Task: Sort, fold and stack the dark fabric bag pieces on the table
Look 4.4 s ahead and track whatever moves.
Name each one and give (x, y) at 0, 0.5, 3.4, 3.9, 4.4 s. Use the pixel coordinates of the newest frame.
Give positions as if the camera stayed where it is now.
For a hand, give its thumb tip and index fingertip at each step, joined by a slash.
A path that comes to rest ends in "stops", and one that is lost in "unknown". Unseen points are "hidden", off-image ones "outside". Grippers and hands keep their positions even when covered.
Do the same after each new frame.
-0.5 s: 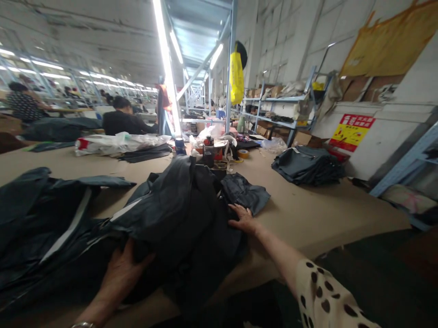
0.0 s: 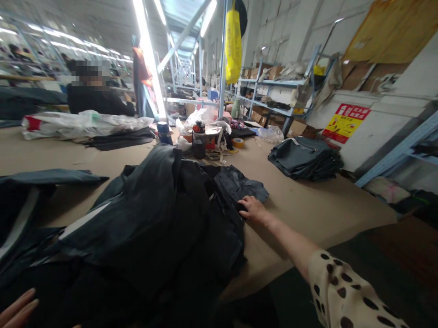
dark gray fabric bag piece: (240, 187) (258, 191) (289, 264) (260, 251) hidden
right hand: (242, 213)/(238, 204) (273, 189)/(266, 190) (294, 197)/(290, 208) (266, 201)/(259, 213) unknown

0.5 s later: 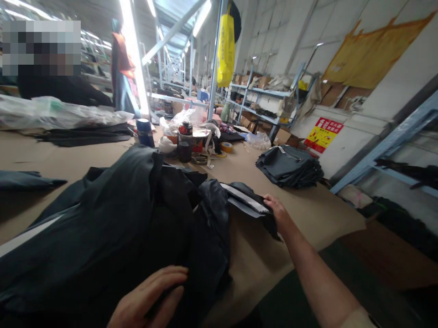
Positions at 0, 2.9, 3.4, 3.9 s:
dark gray fabric bag piece: (246, 202) (282, 295) (249, 276) hidden
right hand: (263, 202)/(255, 202) (290, 222)/(285, 232) (258, 221)/(250, 234) unknown

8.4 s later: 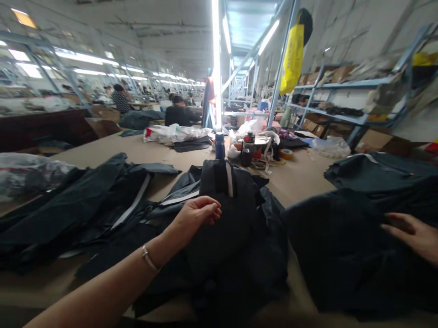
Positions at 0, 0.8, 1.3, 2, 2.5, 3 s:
dark gray fabric bag piece: (220, 239) (220, 237) (186, 273) (212, 242) outside outside
left hand: (222, 205)/(222, 207) (219, 211)/(218, 210) (223, 304)/(225, 311) (195, 290)/(198, 294) (195, 249)/(228, 266) (254, 311)/(250, 299)
right hand: (378, 222)/(377, 216) (303, 229)/(302, 218) (224, 258)/(217, 243) (254, 208)/(245, 199) outside outside

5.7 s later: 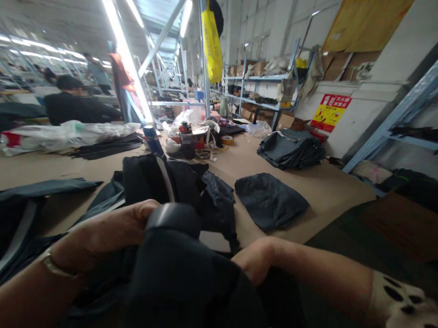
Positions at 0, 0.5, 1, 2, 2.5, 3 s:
dark gray fabric bag piece: hidden (193, 240) (193, 224) (214, 198) stops
dark gray fabric bag piece: (161, 182) (161, 182) (161, 182) (149, 205) (35, 257) (137, 247)

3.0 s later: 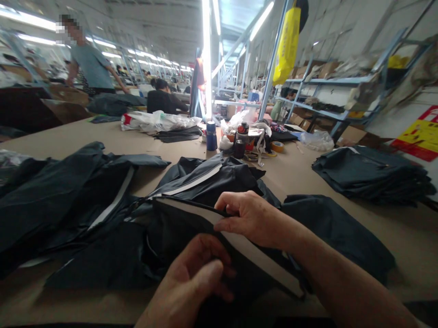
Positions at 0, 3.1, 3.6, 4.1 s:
dark gray fabric bag piece: (229, 251) (336, 277) (306, 277) (325, 243)
left hand: (216, 251)/(222, 248) (256, 197)/(262, 207) unknown
right hand: (217, 228)/(220, 220) (355, 245)/(325, 238) (323, 206)/(302, 209) (360, 214)/(356, 211)

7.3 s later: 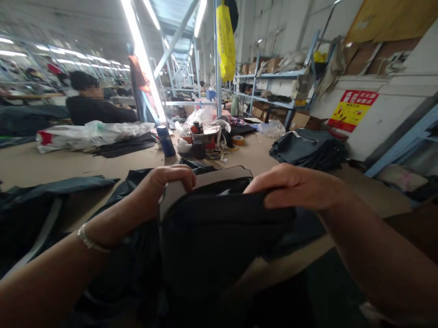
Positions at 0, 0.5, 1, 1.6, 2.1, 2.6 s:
dark gray fabric bag piece: (219, 237) (184, 252) (255, 213) (280, 199) (270, 210) (270, 210)
dark gray fabric bag piece: hidden hidden (171, 208) (162, 210) (160, 215) (179, 246)
right hand: (245, 207)/(238, 213) (219, 186)/(224, 193) unknown

